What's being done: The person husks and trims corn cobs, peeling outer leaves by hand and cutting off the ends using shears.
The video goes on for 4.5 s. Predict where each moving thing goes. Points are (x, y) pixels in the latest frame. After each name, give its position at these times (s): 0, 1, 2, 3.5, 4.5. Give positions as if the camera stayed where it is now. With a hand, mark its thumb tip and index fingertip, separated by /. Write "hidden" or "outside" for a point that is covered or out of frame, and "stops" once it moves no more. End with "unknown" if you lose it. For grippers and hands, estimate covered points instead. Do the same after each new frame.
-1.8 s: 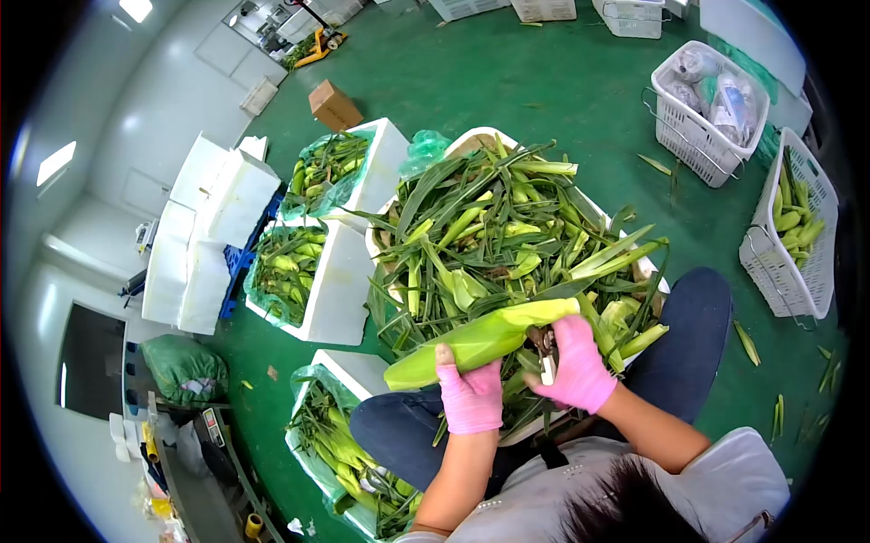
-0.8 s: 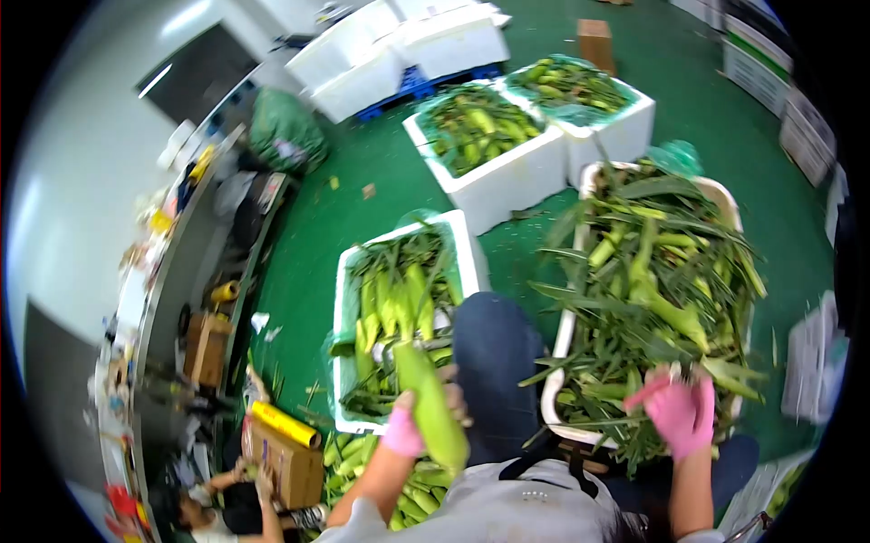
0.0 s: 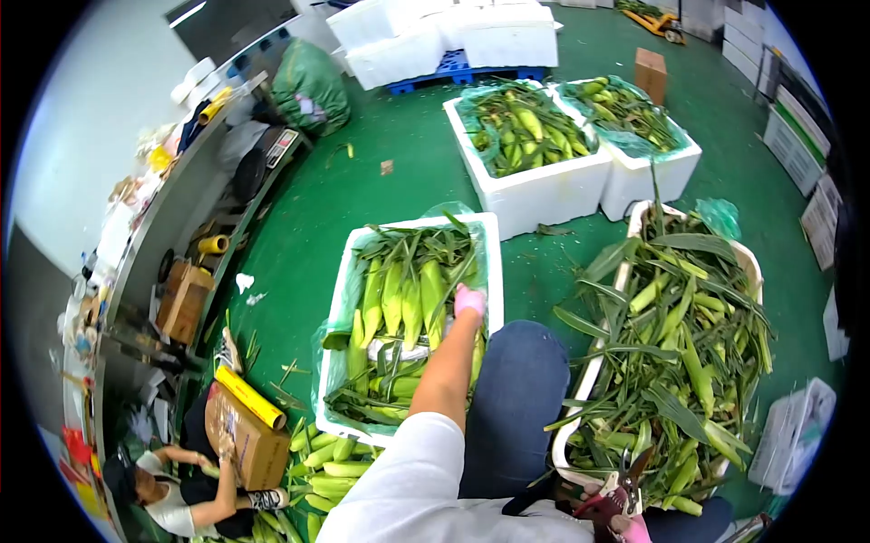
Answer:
pruning shears with red handles: (618, 494) (694, 471) (693, 486) (742, 442) (722, 462)
green corn cob: (470, 282) (767, 476) (769, 471) (751, 431) (739, 472)
left hand: (481, 286)/(475, 286) (658, 480)/(681, 430) (655, 478)/(675, 434) (668, 442)/(687, 394) (655, 489)/(684, 440)
right hand: (602, 492)/(593, 461) (674, 493)/(707, 449) (676, 511)/(683, 489) (719, 462)/(722, 439) (697, 485)/(727, 450)

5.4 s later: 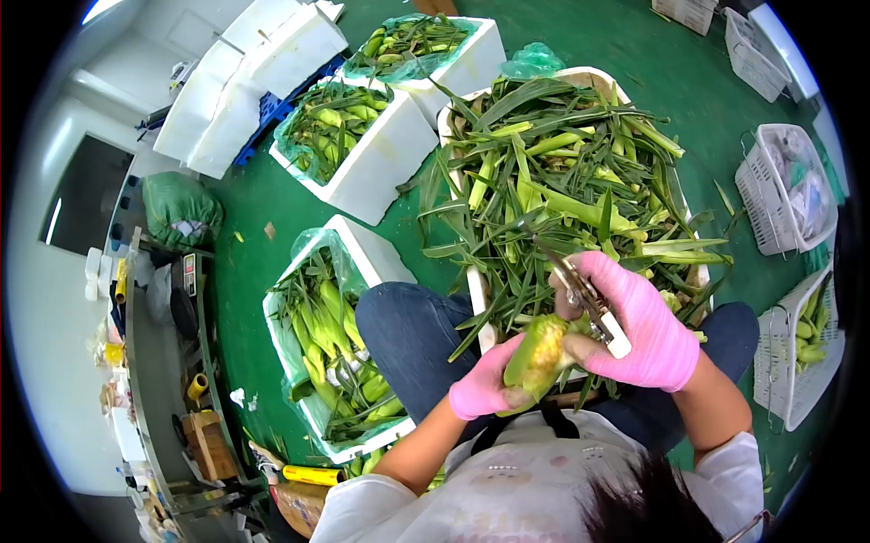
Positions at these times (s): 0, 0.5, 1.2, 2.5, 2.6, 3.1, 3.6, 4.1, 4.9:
pruning shears with red handles: (587, 301) (551, 353) (594, 266) (610, 331) (630, 297) (665, 294) (630, 351) (640, 342) (636, 344)
green corn cob: (536, 361) (530, 400) (469, 389) hidden hidden hidden hidden hidden hidden
green corn cob: hidden hidden (324, 321) (324, 321) (336, 307) (305, 417) (748, 408) hidden (792, 324)
left hand: (533, 396)/(552, 333) (510, 425)/(558, 378) (461, 424)/(504, 376) (361, 320)/(335, 313) (356, 315)/(331, 311) (288, 396)/(313, 347) (579, 359)/(545, 290) (566, 359)/(565, 302) (570, 317)/(546, 260)
right hand: (572, 342)/(561, 286) (573, 387)/(552, 340) (587, 281)/(580, 252) (608, 369)/(610, 345) (625, 331)/(629, 311) (654, 332)/(647, 292) (607, 399)/(624, 336) (630, 369)/(639, 307) (614, 386)/(615, 362)

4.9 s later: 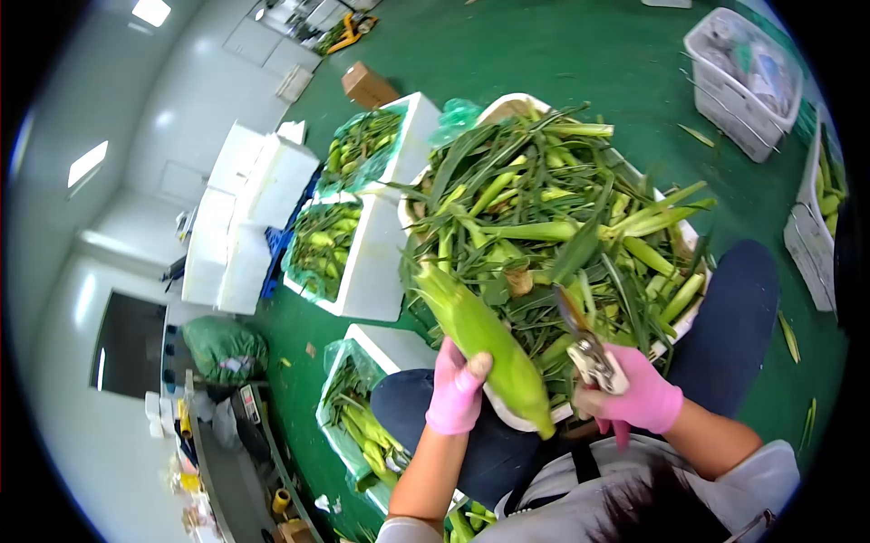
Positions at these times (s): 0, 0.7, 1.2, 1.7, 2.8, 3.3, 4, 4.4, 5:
pruning shears with red handles: (591, 357) (556, 334) (544, 406) (574, 317) (686, 293) (490, 450) (520, 434) (527, 406) (566, 361)
green corn cob: (487, 346) (512, 355) (476, 365) (342, 435) (627, 324) outside hidden hidden hidden
green corn cob: (375, 423) (375, 423) (375, 423) (375, 423) (375, 423) (375, 423) (365, 413) (321, 424) (514, 380)
left hand: (489, 361)/(482, 313) (431, 356)/(451, 324) (433, 327)/(462, 318) (418, 360)/(460, 333) (504, 336)/(476, 283) outside (384, 410)/(367, 418) (305, 436)/(326, 409) (483, 354)/(534, 341)
right hand: (574, 407)/(576, 382) (550, 368)/(557, 308) (549, 438)/(539, 423) (598, 289)/(575, 297) (648, 324)/(639, 295) (484, 477)/(473, 449) (503, 456)/(502, 440) (514, 432)/(512, 420) (581, 373)/(576, 315)

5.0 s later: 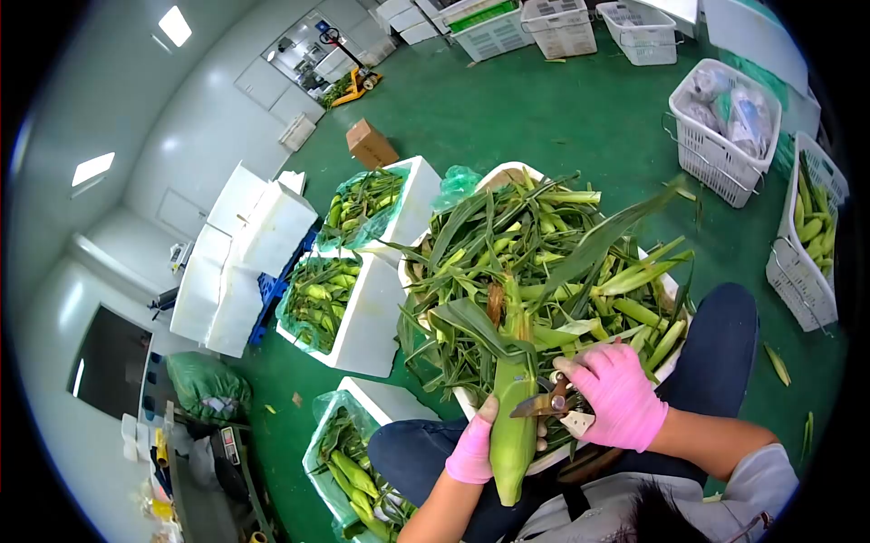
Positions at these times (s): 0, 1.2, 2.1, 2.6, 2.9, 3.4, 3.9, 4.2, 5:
pruning shears with red handles: (560, 405) (593, 401) (563, 418) (531, 392) (538, 397) (535, 373) (564, 395) (561, 373) (522, 491)
green corn cob: (513, 424) (521, 416) (455, 361) (456, 385) (477, 382) (467, 374) (444, 392) (437, 438) outside
left hand: (484, 400)/(529, 390) (464, 439)/(528, 433) (392, 377)/(421, 349) (424, 403)/(440, 375) (427, 407)/(448, 378) (426, 399)/(441, 369) (445, 389)/(444, 367) (507, 452)/(471, 378) outside
right hand: (573, 414)/(568, 363) (597, 438)/(576, 425) (544, 452)/(564, 386) (521, 416)/(527, 370) (531, 423)/(538, 377) (534, 383)/(532, 365) (552, 407)/(554, 410) (569, 330)/(546, 350) (525, 482)/(519, 498)

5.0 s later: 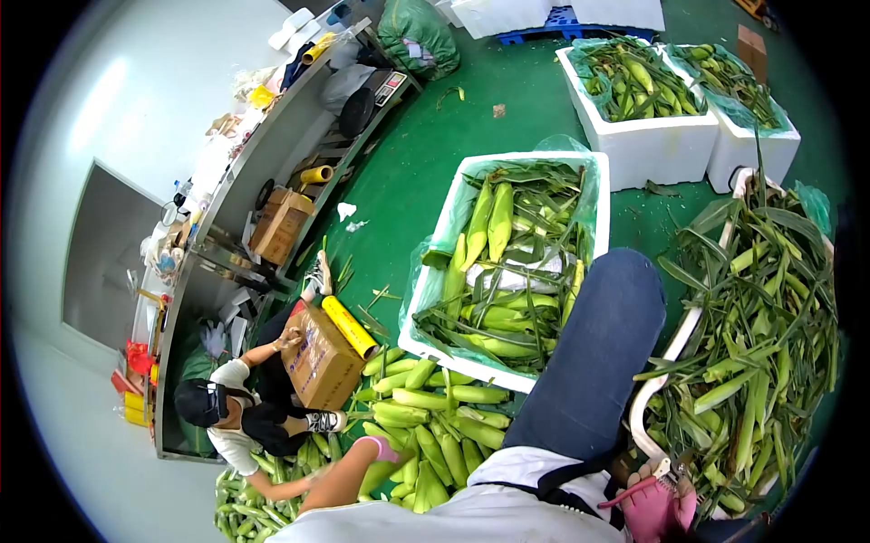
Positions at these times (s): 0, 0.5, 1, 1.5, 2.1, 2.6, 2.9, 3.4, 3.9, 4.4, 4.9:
pruning shears with red handles: (661, 478) (677, 458) (708, 443) (778, 482) hidden (755, 451) (735, 479) (708, 494) (735, 440) (725, 478) (732, 472)
green corn cob: (500, 220) (502, 208) (563, 258) (739, 449) (745, 345) (730, 409) (693, 423) (760, 350) (744, 373) (729, 397) (712, 440)
left hand: (403, 451)/(389, 436) (512, 226)/(499, 210) (543, 263)/(572, 248) (770, 441)/(768, 413) (748, 342)/(757, 334) (729, 449)/(741, 382) (693, 445)/(709, 404) (775, 368)/(773, 320) (752, 365)/(753, 340) (753, 402)/(742, 387) (733, 456)/(724, 433)
right hand: (677, 479)/(646, 475) (681, 452)/(649, 451) (710, 474)/(687, 437) (764, 475)/(787, 463) unknown

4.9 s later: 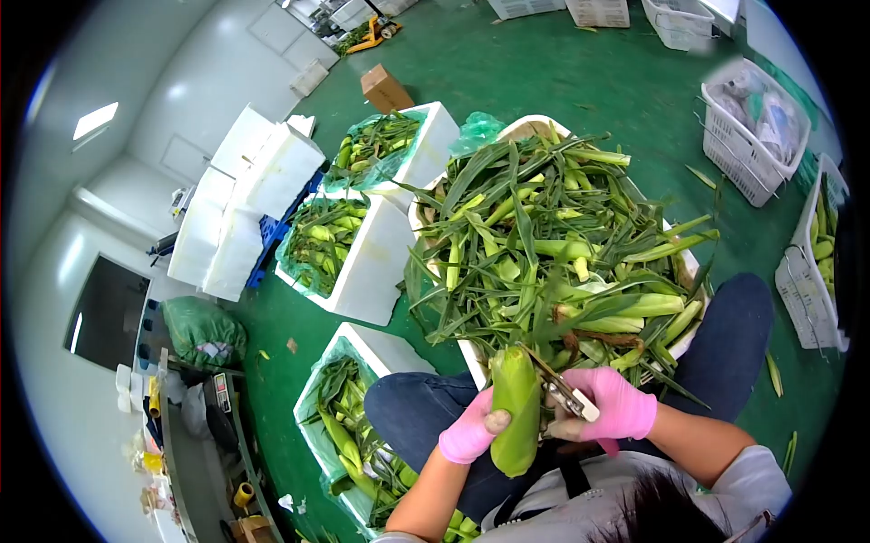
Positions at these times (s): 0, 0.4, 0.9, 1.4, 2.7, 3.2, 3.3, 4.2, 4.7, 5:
pruning shears with red handles: (567, 394) (573, 425) (583, 367) (516, 469) (532, 418) (580, 381) (588, 379) (575, 382) (558, 411) (548, 370)
green corn cob: (515, 410) (494, 420) (416, 470) outside hidden hidden hidden hidden hidden hidden
green corn cob: (341, 441) (341, 441) (341, 441) (341, 441) (442, 365) (512, 383) (506, 379) (530, 353) (455, 335) (459, 365)
left hand: (505, 420)/(536, 383) (465, 425)/(517, 399) (382, 474)/(438, 457) outside (452, 379)/(434, 342) (519, 421)/(507, 366) (514, 420)/(504, 363) (537, 382)/(529, 331) (416, 339)/(422, 314) (415, 380)/(436, 352)
right hand: (555, 434)/(556, 408) (578, 470)/(560, 451) (584, 379)/(566, 374) (490, 480)/(493, 473) (522, 457)/(523, 391) (565, 418)/(573, 390) (578, 419)/(581, 407) (553, 422)/(554, 395) (542, 454)/(541, 414) (532, 395)/(543, 354)

